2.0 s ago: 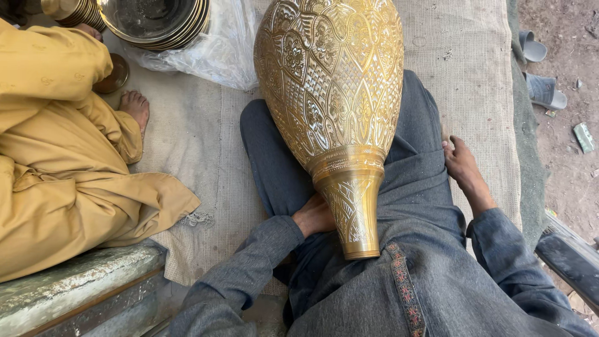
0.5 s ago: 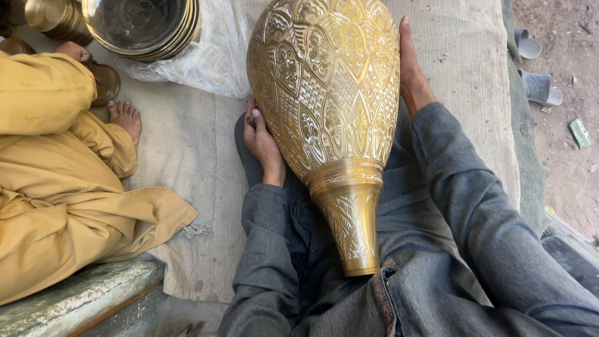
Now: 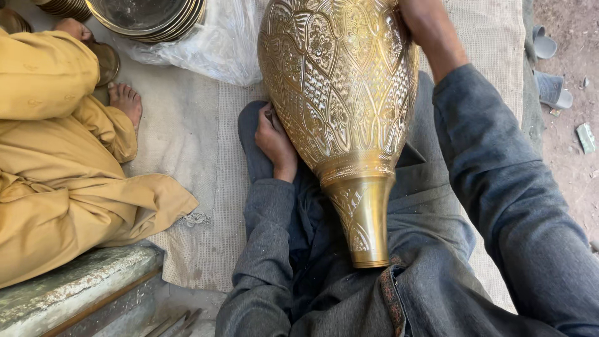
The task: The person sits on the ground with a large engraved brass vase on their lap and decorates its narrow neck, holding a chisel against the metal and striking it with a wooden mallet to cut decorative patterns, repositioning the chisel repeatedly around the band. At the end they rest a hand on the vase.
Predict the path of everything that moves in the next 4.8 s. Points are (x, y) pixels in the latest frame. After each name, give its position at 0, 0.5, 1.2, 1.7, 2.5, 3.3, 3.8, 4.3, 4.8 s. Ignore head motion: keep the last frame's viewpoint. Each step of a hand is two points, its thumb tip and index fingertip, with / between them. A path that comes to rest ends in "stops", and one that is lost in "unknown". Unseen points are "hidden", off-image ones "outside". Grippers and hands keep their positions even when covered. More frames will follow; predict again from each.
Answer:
small metal chisel: hidden hidden hidden hidden (291, 171) (318, 169) stops
flat wooden mallet stick: hidden hidden hidden hidden (470, 163) (451, 115) (427, 101) (413, 107) (392, 114)
left hand: (270, 101)/(270, 92) (258, 83)/(257, 74) (255, 83)/(254, 69) (263, 92)/(258, 81) (309, 176)/(288, 159) (335, 168)/(311, 149) (337, 165)/(322, 154) (341, 168)/(320, 149) (339, 170)/(319, 151)

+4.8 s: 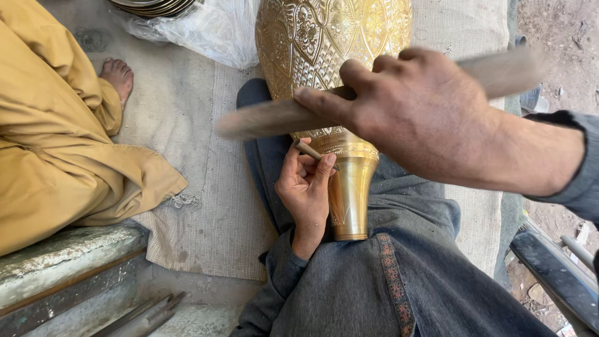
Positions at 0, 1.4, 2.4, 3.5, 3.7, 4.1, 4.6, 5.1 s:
small metal chisel: (314, 154) (317, 156) (327, 159) (329, 160) (331, 161) (334, 163) (338, 164) (342, 167)
flat wooden mallet stick: (384, 95) (367, 100) (426, 120) (383, 105) (396, 114) (426, 127) (434, 130) (434, 138)
left hand: (330, 156)/(311, 137) (335, 159)/(320, 141) (340, 163)/(325, 141) (344, 166)/(327, 141) (344, 168)/(329, 146) (346, 171)/(330, 145) (349, 172)/(333, 144) (352, 176)/(339, 148)
right hand: (371, 119)/(315, 98) (372, 117)/(321, 95) (375, 135)/(341, 101) (389, 142)/(363, 103) (389, 148)/(362, 104) (398, 152)/(374, 111) (412, 159)/(389, 121) (418, 165)/(393, 126)

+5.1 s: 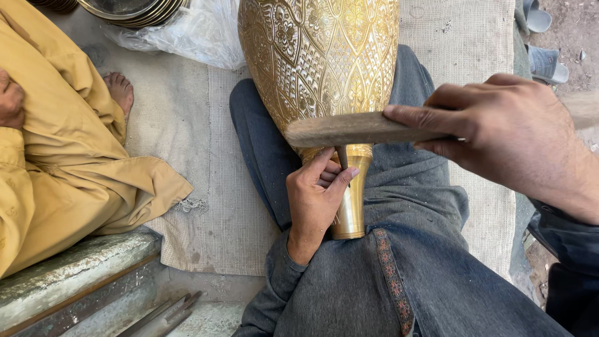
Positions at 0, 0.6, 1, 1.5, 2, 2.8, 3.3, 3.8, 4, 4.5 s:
small metal chisel: (343, 159) (349, 161) (345, 164) (380, 163) (385, 165) (382, 164) (378, 163) (377, 164) (376, 168) (374, 169)
flat wooden mallet stick: (435, 123) (418, 106) (452, 156) (464, 173) (455, 173) (477, 165) (458, 171) (456, 176) (456, 178) (461, 175)
left hand: (354, 168)/(338, 141) (361, 174)/(346, 144) (355, 167)/(342, 150) (375, 181)/(391, 146) (380, 181)/(397, 152) (377, 181)/(390, 151) (375, 183)/(387, 150) (375, 184)/(385, 149) (374, 187)/(384, 152) (373, 188)/(381, 153)
right hand: (420, 153)/(391, 114) (427, 154)/(410, 106) (452, 185)/(441, 136) (438, 190)/(444, 175) (440, 192)/(445, 178) (443, 191)/(452, 180) (442, 191)/(452, 180) (443, 188)/(456, 178) stops

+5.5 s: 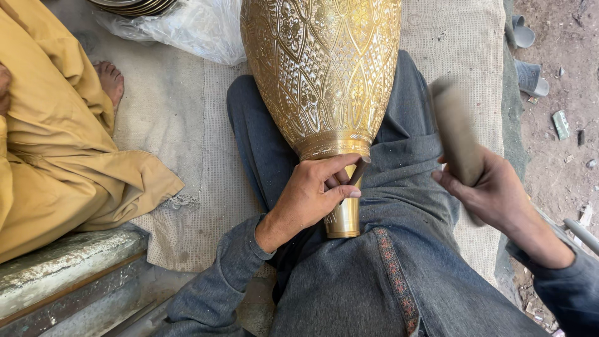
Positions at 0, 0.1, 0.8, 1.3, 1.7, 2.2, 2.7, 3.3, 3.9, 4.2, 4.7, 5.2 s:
small metal chisel: (358, 173) (356, 174) (351, 178) (347, 181) (343, 181) (337, 185) (332, 189) (311, 187) (321, 172) (323, 170) (328, 165) (335, 165)
flat wooden mallet stick: (462, 150) (449, 171) (461, 168) (459, 167) (454, 164) (450, 162) (445, 162) (436, 155) (427, 144) (422, 123) (402, 127) (410, 128)
left hand: (358, 192)/(362, 158) (358, 192)/(361, 159) (353, 196)/(352, 162) (351, 198)/(347, 164) (350, 199)/(344, 165) (346, 199)/(338, 170) (342, 202)/(332, 173) (322, 194)/(310, 169) (335, 178)/(321, 155) (338, 177)/(323, 151) (343, 174)/(327, 147) (349, 177)/(335, 149)
right hand: (435, 181)/(446, 166) (437, 179)/(445, 162) (436, 176)/(441, 151) (434, 182)/(424, 143) (428, 177)/(418, 128) (427, 173)/(409, 127) (430, 178)/(403, 130) (420, 192)/(397, 144) (414, 168)/(430, 123) (420, 162)/(423, 103) (417, 171)/(396, 121) (419, 173)/(403, 117)

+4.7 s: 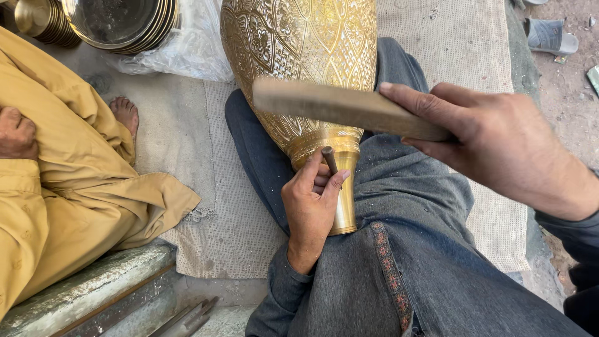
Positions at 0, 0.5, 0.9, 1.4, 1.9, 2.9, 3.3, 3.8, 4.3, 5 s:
small metal chisel: (331, 163) (338, 162) (346, 163) (349, 163) (353, 165) (360, 168) (361, 170) (363, 172) stops
flat wooden mallet stick: (398, 116) (407, 115) (425, 132) (426, 131) (426, 137) (433, 141) (434, 161) (435, 165) (433, 169) (438, 152)
left hand: (347, 170)/(328, 146) (354, 172)/(337, 146) (357, 175)/(344, 148) (360, 176)/(347, 149) (364, 179)/(353, 149) (368, 184)/(360, 153) (368, 186)/(362, 156) (368, 189)/(364, 158) (369, 191)/(366, 163) (369, 193)/(365, 165)
right hand: (420, 158)/(391, 111) (423, 159)/(398, 105) (420, 162)/(399, 105) (429, 166)/(409, 115) (428, 169)/(413, 116) (436, 175)/(428, 124) (439, 187)/(422, 142) (438, 193)/(424, 143) (439, 194)/(426, 145) (438, 187)/(439, 136)

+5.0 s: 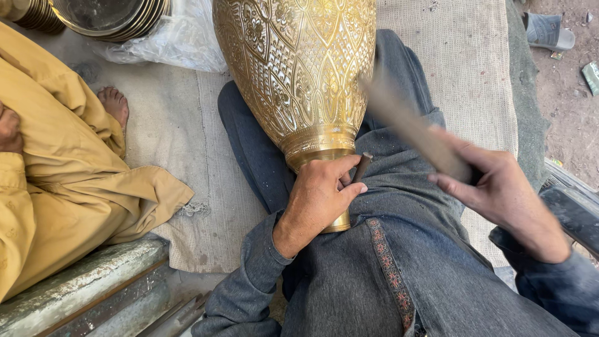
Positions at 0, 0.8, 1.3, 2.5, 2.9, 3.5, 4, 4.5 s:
small metal chisel: (361, 169) (364, 172) (366, 174) (372, 152) (381, 154) stops
flat wooden mallet stick: (435, 148) (439, 168) (435, 141) (462, 154) (471, 155) (459, 163) (471, 160) (481, 150)
left hand: (365, 188)/(362, 160) (368, 192)/(364, 170) (371, 194)/(364, 176) (371, 172)/(378, 134) (377, 172)/(388, 138) (375, 172)/(385, 141) stops
right hand: (434, 183)/(436, 132) (436, 190)/(438, 143) (440, 186)/(442, 137) (441, 177)/(451, 160) (448, 181)/(458, 148) (452, 188)/(452, 153) (452, 184)/(458, 148) (456, 183)/(461, 146)

